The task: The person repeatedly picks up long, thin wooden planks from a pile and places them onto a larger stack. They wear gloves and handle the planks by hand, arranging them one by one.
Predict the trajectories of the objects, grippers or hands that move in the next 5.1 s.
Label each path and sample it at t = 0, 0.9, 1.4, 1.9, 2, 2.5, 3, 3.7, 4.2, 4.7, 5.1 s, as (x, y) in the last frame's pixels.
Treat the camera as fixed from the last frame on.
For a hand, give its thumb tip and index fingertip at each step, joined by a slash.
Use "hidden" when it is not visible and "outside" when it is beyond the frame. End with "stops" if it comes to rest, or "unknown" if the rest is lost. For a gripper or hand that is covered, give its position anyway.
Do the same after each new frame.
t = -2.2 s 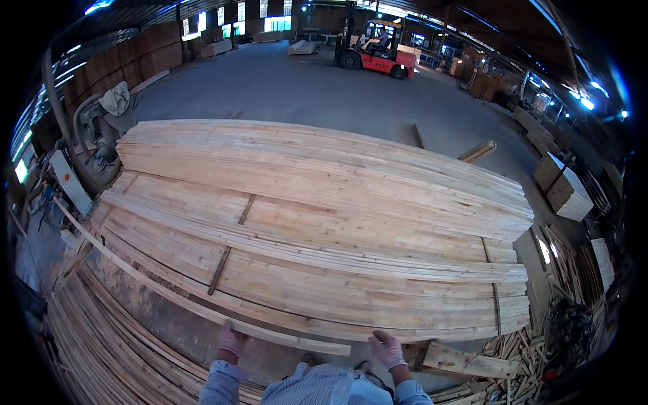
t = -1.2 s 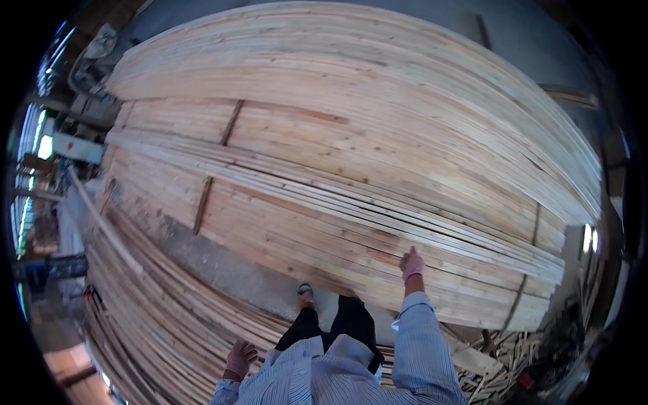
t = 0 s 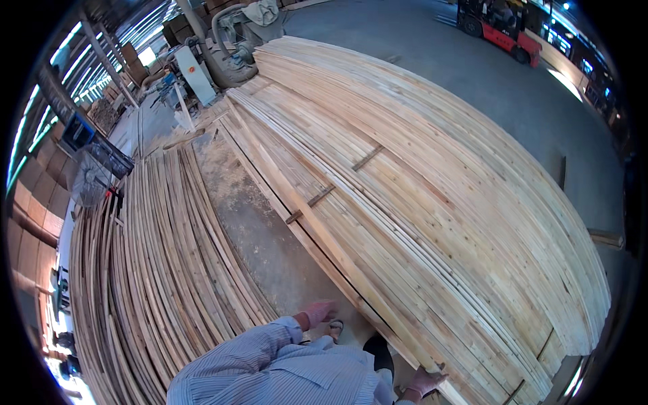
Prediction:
long thin wooden plank: (322, 235) (288, 263) (279, 264) (242, 252) (234, 251) (244, 271) (220, 250) (242, 266) (248, 246) (227, 191) (234, 142)
left hand: (334, 310)/(334, 311) (348, 311)/(351, 309) (341, 318)/(345, 315) (294, 270)/(298, 270) (289, 264)/(295, 265) (331, 331)/(341, 334) (282, 268)/(290, 269) (340, 345)/(340, 351) (306, 282)/(313, 284) (262, 247)/(275, 251) (282, 309)/(278, 318)
right hand: (448, 373)/(445, 361) outside/(428, 404) outside outside outside (377, 385)/(382, 380) outside/(420, 404) (381, 366)/(390, 369) (363, 344)/(377, 335) (387, 386)/(386, 388) (420, 363)/(419, 364)

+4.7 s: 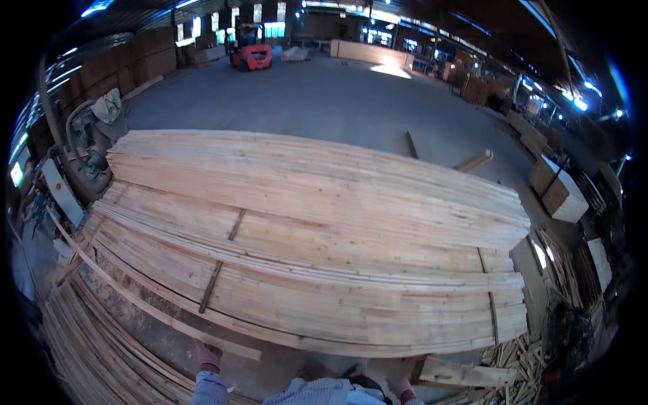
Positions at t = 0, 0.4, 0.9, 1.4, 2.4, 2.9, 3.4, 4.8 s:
long thin wooden plank: (137, 301) (124, 251) (124, 251) (124, 251) (124, 251) hidden hidden hidden
long thin wooden plank: hidden (310, 280) (287, 278) (280, 283) (298, 304) (258, 304) (248, 311) (178, 319)
left hand: (191, 341)/(204, 340) (245, 383)/(249, 392) outside (297, 389)/(298, 394) (289, 346)/(290, 346) (302, 317)/(307, 316) (306, 324)/(306, 322) (239, 343)/(249, 341)
right hand: (380, 380)/(382, 382) (387, 347)/(387, 348) (391, 294)/(389, 299) (389, 298)/(386, 300) (397, 316)/(393, 316) (404, 333)/(404, 332) (441, 338)/(445, 339) (348, 362)/(360, 354)

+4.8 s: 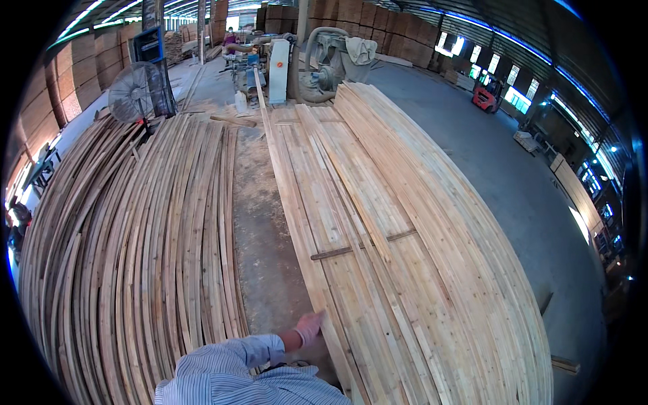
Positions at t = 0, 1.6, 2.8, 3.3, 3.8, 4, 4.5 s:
long thin wooden plank: (302, 248) (279, 214) (285, 126) (285, 126) hidden hidden hidden
long thin wooden plank: hidden hidden (394, 374) (359, 383) (326, 297) (321, 284) (318, 275)
left hand: (322, 311)/(327, 318) (276, 317)/(275, 312) (294, 358)/(288, 363) (317, 333)/(316, 342) (322, 313)/(327, 320) (325, 311)/(329, 317) (335, 330)/(330, 336)
right hand: outside outside (403, 404)/(400, 404) outside outside outside outside

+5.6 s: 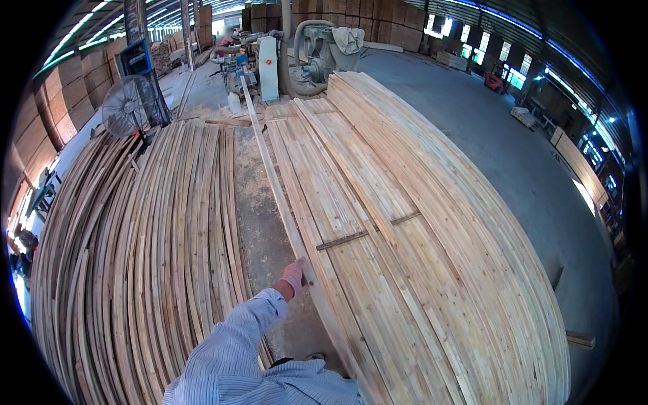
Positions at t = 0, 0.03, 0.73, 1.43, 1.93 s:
long thin wooden plank: (294, 238) (295, 238) (304, 236) (303, 225) (298, 220)
left hand: (305, 261)/(309, 265) (304, 261)/(310, 265) (331, 296)/(332, 296) (336, 320)/(339, 326) (334, 306)/(338, 311)
right hand: outside outside outside (372, 404)/(381, 399) (362, 358)/(375, 351)

